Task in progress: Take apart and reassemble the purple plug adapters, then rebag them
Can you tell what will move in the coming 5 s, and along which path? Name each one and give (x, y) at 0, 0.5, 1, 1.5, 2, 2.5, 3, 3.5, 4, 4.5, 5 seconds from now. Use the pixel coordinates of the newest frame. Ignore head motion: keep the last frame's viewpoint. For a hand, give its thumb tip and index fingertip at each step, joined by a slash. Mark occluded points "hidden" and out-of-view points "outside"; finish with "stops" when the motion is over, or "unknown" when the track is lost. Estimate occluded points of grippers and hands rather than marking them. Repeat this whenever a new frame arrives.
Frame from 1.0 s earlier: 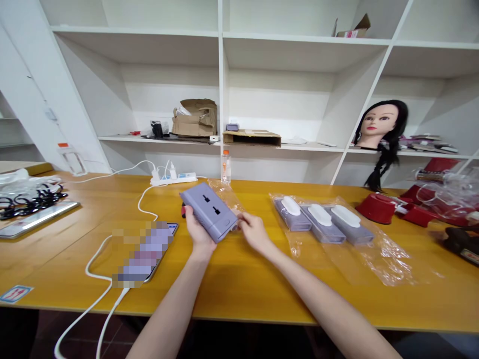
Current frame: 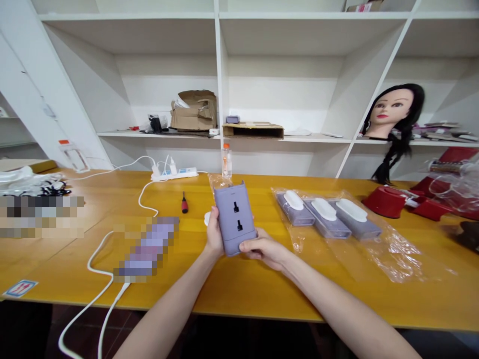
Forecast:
purple perforated adapter body: (235, 216) (239, 212) (234, 214) (234, 213) (232, 214) (234, 215) (230, 212) (230, 212) (228, 211) (202, 199) (193, 201)
purple end cap: (241, 244) (246, 238) (243, 240) (244, 240) (244, 241) (246, 240) (240, 243) (240, 241) (241, 233) (246, 241) (259, 214)
left hand: (214, 207)/(241, 202) (217, 206)/(228, 198) (236, 207)/(236, 207) (238, 210)/(231, 206) (235, 214)/(230, 209) (239, 215)/(233, 208) (231, 203)/(232, 207) (230, 203)/(234, 206) (236, 207)/(235, 203) (219, 203)/(214, 196) (185, 196)/(193, 191)
right hand: (240, 249)/(242, 241) (242, 243)/(241, 229) (237, 246)/(234, 232) (238, 245)/(238, 230) (240, 246)/(239, 231) (239, 248)/(239, 230) (235, 250)/(234, 231) (234, 248)/(234, 234) (230, 248)/(241, 211) (231, 251)/(243, 234) (244, 222)/(258, 209)

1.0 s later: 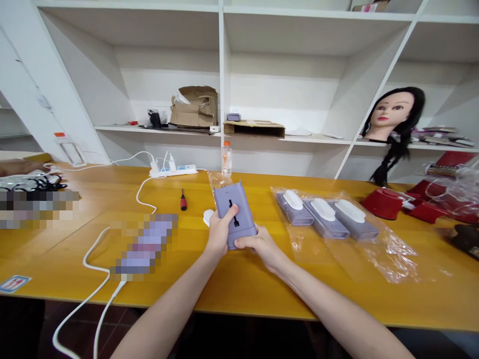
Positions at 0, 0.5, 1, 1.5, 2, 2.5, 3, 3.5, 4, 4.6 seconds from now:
purple perforated adapter body: (234, 212) (234, 211) (232, 212) (234, 213) (230, 210) (230, 210) (228, 209) (202, 196) (192, 198) (200, 201)
purple end cap: (242, 238) (243, 238) (244, 239) (245, 239) (240, 242) (239, 239) (240, 231) (245, 240) (258, 213) (233, 193)
left hand: (237, 205)/(235, 205) (238, 208)/(231, 204) (235, 212)/(230, 207) (239, 213)/(233, 206) (231, 201)/(232, 205) (230, 201)/(234, 204) (236, 206)/(235, 201) (219, 200)/(214, 193) (185, 192)/(193, 188) (196, 192)/(200, 194)
right hand: (236, 244)/(234, 230) (237, 243)/(238, 228) (239, 245)/(239, 229) (239, 246)/(238, 228) (235, 249)/(233, 230) (234, 247)/(234, 232) (230, 246)/(240, 209) (230, 249)/(243, 232) (243, 220)/(257, 208) (225, 201)/(227, 189)

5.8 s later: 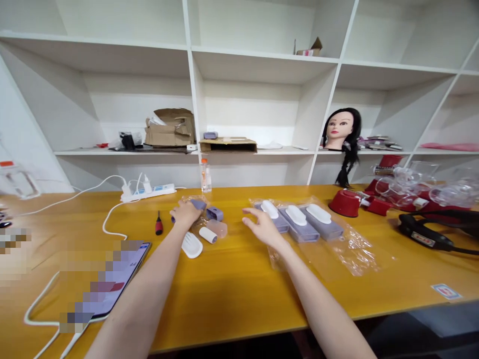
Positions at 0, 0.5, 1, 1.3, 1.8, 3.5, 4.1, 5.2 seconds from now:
purple perforated adapter body: (191, 208) (184, 217) stops
purple perforated adapter body: (274, 216) (274, 216) (265, 218) (266, 221) (261, 223) (294, 241) (328, 222) (219, 216)
white oval brush: (269, 208) (269, 208) (265, 209) (267, 211) (259, 212) (286, 239) (333, 220) (219, 210)
purple end cap: hidden hidden hidden hidden (268, 235) (318, 254) (349, 249) (225, 239)
small white roller: hidden hidden hidden hidden hidden hidden (304, 193) (208, 187)
translucent roller cover: hidden hidden hidden hidden hidden hidden (303, 191) (208, 186)
clear plastic bag: (274, 220) (274, 220) (268, 230) (267, 231) (266, 241) (260, 221) (256, 220) (251, 223)
left hand: (203, 209)/(193, 204) (241, 228)/(238, 220) (249, 227)/(254, 232) (251, 215)/(264, 224) (251, 216)/(262, 217) (266, 217)/(258, 209) (268, 227)/(262, 215) (210, 211)/(212, 202)
right hand: (245, 217)/(242, 209) (284, 222)/(280, 214) (274, 219)/(266, 212) (277, 219)/(266, 214) (286, 252)/(279, 241) (299, 252)/(308, 248) (336, 244)/(337, 238) (220, 240)/(218, 235)

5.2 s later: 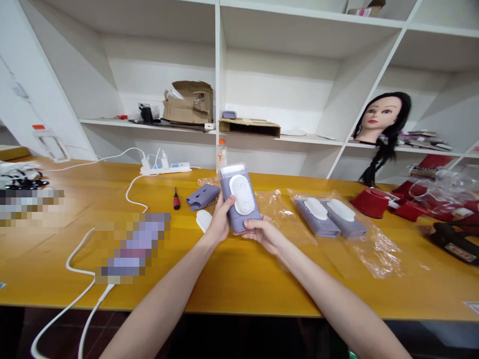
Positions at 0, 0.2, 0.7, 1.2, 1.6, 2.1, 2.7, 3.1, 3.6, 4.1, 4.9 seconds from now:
purple perforated adapter body: (240, 200) (238, 203) (241, 205) (240, 210) (244, 220) (232, 203) (225, 203) (235, 208) (247, 240) (248, 233) (246, 245)
white oval brush: (242, 194) (241, 199) (249, 203) (250, 204) (256, 211) (258, 206) (268, 201) (273, 221) stops
purple end cap: (246, 224) (243, 229) (244, 232) (241, 238) (247, 247) (236, 226) (233, 223) (237, 229) (233, 262) (237, 258) (229, 268)
small white roller: (233, 170) (233, 174) (238, 176) (241, 178) (243, 187) (228, 176) (212, 177) (234, 178) (250, 190) (266, 202) (265, 202)
translucent roller cover: (233, 168) (233, 171) (238, 174) (241, 176) (243, 185) (227, 174) (212, 175) (234, 176) (267, 203) (291, 201) hidden
left hand: (233, 194)/(234, 185) (233, 196)/(245, 192) (233, 198)/(251, 199) (235, 198)/(242, 193) (243, 205)/(246, 199) (225, 189)/(238, 190) (214, 190)/(227, 193) (223, 192)/(243, 196) (254, 233)/(258, 225) (252, 229)/(258, 223) (256, 232)/(260, 226)
right hand: (242, 224)/(239, 219) (240, 230)/(237, 226) (241, 235)/(240, 233) (252, 213)/(258, 193) (255, 201)/(252, 205) (247, 201)/(249, 191) (260, 199)/(266, 198) (264, 192)/(263, 192) (259, 199)/(253, 204) (289, 187)/(286, 194) (258, 205)/(260, 214)

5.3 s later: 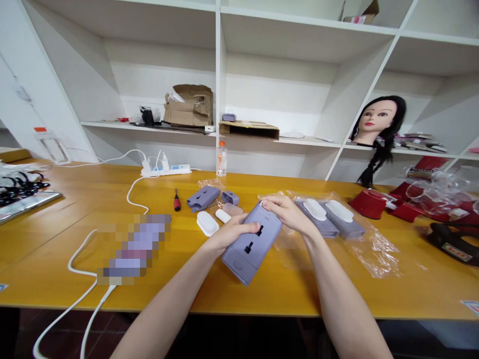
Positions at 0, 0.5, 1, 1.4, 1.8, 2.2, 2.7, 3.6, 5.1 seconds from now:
purple perforated adapter body: (252, 242) (250, 243) (244, 251) (237, 234) (238, 234) (235, 225) (230, 214) (223, 203) (225, 205)
purple end cap: (239, 268) (235, 268) (235, 278) (236, 260) (238, 258) (238, 248) (242, 235) (239, 221) (238, 232)
small white roller: (264, 202) (264, 204) (265, 206) (289, 217) (285, 232) stops
translucent roller cover: hidden hidden hidden hidden hidden (276, 207) (289, 219) stops
left hand: (261, 225)/(263, 220) (258, 229)/(261, 222) (257, 221)/(255, 222) (243, 206)/(241, 211) (243, 206)/(241, 210) (235, 200)/(235, 203) (222, 194)/(219, 194) unknown
right hand: (263, 202)/(267, 213) (260, 203)/(259, 213) (264, 191)/(265, 201) (281, 203)/(288, 210) (275, 225)/(281, 223) (265, 204)/(267, 207) (238, 230)/(234, 216) (238, 224)/(242, 211) (233, 239)/(231, 219)

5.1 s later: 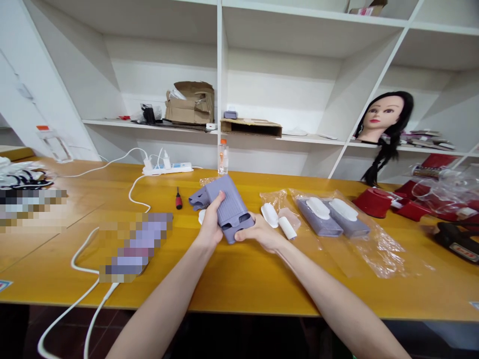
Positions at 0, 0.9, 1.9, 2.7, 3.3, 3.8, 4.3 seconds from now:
purple perforated adapter body: (227, 203) (226, 202) (213, 196) (226, 202) (234, 202) (251, 206) (236, 207)
purple end cap: (240, 230) (238, 222) (288, 203) (282, 196) (281, 200) stops
left hand: (225, 191)/(232, 194) (235, 201)/(236, 196) (207, 188)/(216, 186) (222, 192)/(231, 192) (230, 197)/(229, 190) (254, 218)/(243, 198) (231, 196)/(230, 196)
right hand: (235, 237)/(233, 218) (228, 239)/(237, 211) (277, 205)/(293, 195) (272, 200)/(273, 195) (237, 228)/(239, 207) (249, 223)/(245, 208) (252, 206)/(248, 218)

